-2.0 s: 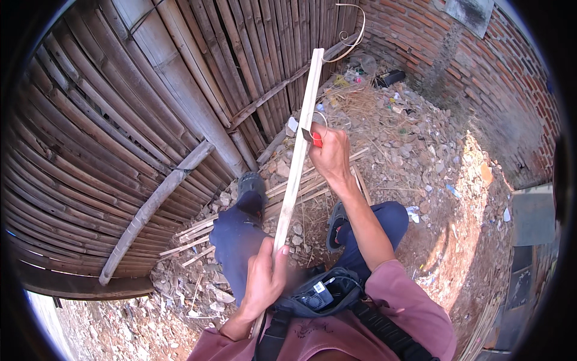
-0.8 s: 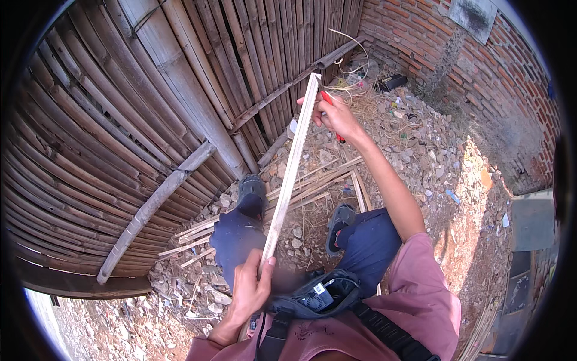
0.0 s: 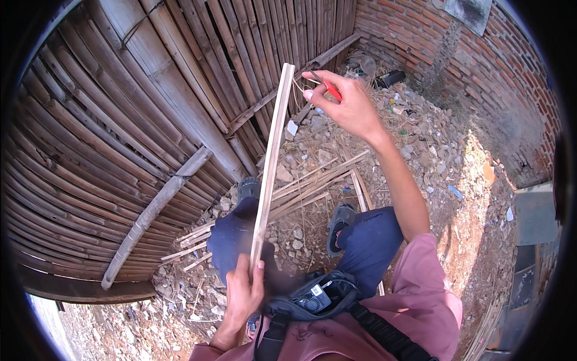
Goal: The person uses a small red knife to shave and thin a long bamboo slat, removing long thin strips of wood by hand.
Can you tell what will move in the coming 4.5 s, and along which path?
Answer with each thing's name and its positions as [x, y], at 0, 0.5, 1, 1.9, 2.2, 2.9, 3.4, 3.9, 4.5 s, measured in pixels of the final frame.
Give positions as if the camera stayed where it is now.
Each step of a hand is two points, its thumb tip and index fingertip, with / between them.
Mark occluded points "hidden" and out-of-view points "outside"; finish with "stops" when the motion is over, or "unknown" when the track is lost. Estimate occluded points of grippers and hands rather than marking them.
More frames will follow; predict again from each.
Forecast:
long bamboo slat: [268, 183] [273, 186] [291, 190] [267, 180] [267, 183] [287, 192] [268, 228] [278, 223] [289, 225]
small red utility knife: [333, 90] [336, 87] [363, 78] [334, 92] [333, 88] [349, 100] [317, 162] [324, 192] [327, 182]
left hand: [260, 262]/[253, 269] [259, 264]/[252, 270] [257, 266]/[251, 273] [250, 268]/[244, 280] [248, 270]/[242, 281] [256, 281]/[256, 283] [285, 235]/[279, 211] [285, 223]/[286, 219] [291, 231]/[287, 233]
right hand: [311, 96]/[312, 76] [325, 89]/[312, 74] [357, 79]/[350, 65] [303, 96]/[303, 71] [315, 87]/[308, 72] [317, 97]/[309, 78] [273, 187]/[272, 148] [303, 206]/[316, 188] [318, 176]/[336, 171]

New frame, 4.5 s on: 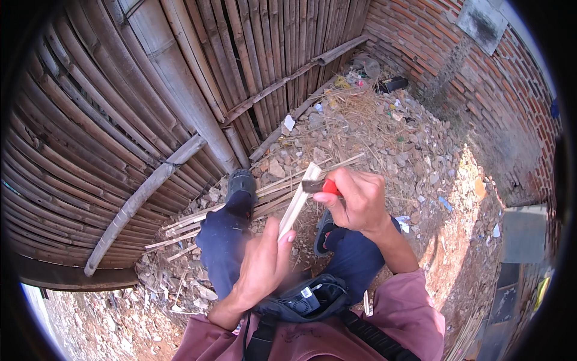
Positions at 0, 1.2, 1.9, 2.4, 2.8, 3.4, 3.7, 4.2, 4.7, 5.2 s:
long bamboo slat: [285, 227] [281, 234] [274, 233] [260, 242] [272, 237] [278, 238] [283, 262] [275, 243] [283, 247] [276, 243]
small red utility knife: [331, 187] [318, 204] [315, 194] [398, 127] [319, 208] [320, 205] [400, 113] [320, 213] [329, 196] [326, 215]
left hand: [287, 234]/[282, 235] [288, 240]/[278, 238] [282, 238]/[271, 236] [264, 250]/[259, 254] [279, 241]/[272, 241] [289, 244]/[276, 246] [291, 265]/[280, 269] [282, 249]/[274, 253] [291, 260]/[284, 258] [287, 247]/[276, 251]
right hand: [323, 180]/[340, 176] [300, 216]/[320, 203] [298, 203]/[318, 196] [393, 130]/[389, 143] [301, 216]/[319, 203] [299, 218]/[324, 206] [397, 111]/[397, 130] [302, 222]/[323, 211] [312, 195]/[333, 190] [310, 223]/[329, 213]

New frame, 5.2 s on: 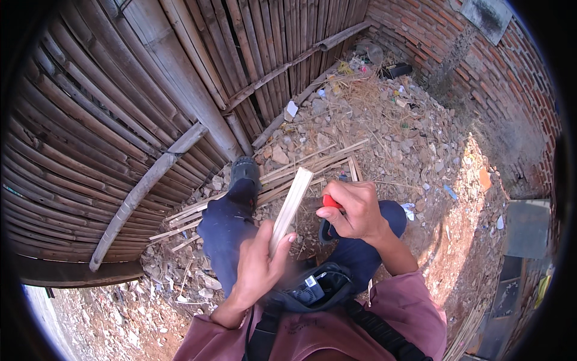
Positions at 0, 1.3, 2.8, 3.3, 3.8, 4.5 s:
long bamboo slat: [279, 230] [281, 237] [336, 185] [312, 168] [310, 167] [307, 168]
small red utility knife: [330, 201] [382, 122] [389, 142] [325, 211] [308, 222] [309, 215]
left hand: [291, 234]/[279, 239] [293, 242]/[281, 243] [290, 261]/[290, 250] [281, 238]/[280, 241] [286, 234]/[280, 233] [284, 235]/[276, 232]
right hand: [313, 209]/[333, 199] [378, 122]/[368, 137] [383, 124]/[371, 120] [310, 218]/[320, 203] [291, 234]/[305, 219] [294, 223]/[308, 210]

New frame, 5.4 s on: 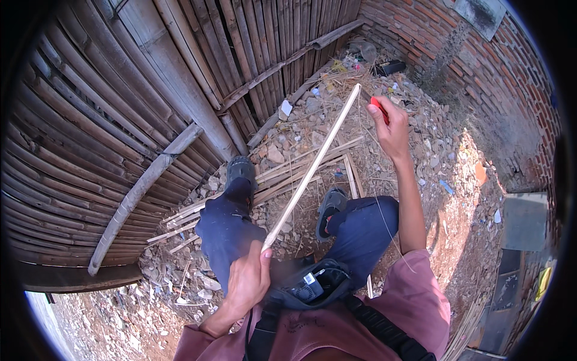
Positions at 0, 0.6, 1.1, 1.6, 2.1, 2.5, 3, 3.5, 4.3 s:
long bamboo slat: [304, 184] [292, 175] [312, 168] [314, 166] [316, 163] [312, 167] [320, 193] [293, 175] [316, 166]
small red utility knife: [378, 107] [385, 116] [311, 215] [312, 219] [312, 220] [328, 197] [395, 91] [363, 145] [315, 218]
left hand: [267, 251]/[262, 257] [268, 240]/[269, 246] [280, 230]/[287, 229] [285, 232]/[287, 228] [288, 233]/[286, 231] [285, 235]/[283, 237] [279, 263]/[276, 268] [272, 243]/[268, 243] [287, 239]/[283, 241]
right hand: [376, 101]/[376, 100] [377, 121]/[378, 119] [296, 226]/[306, 211] [297, 232]/[309, 216] [296, 232]/[309, 217] [310, 201]/[323, 193] [391, 88]/[389, 94] [349, 146]/[356, 143] [300, 225]/[313, 212]

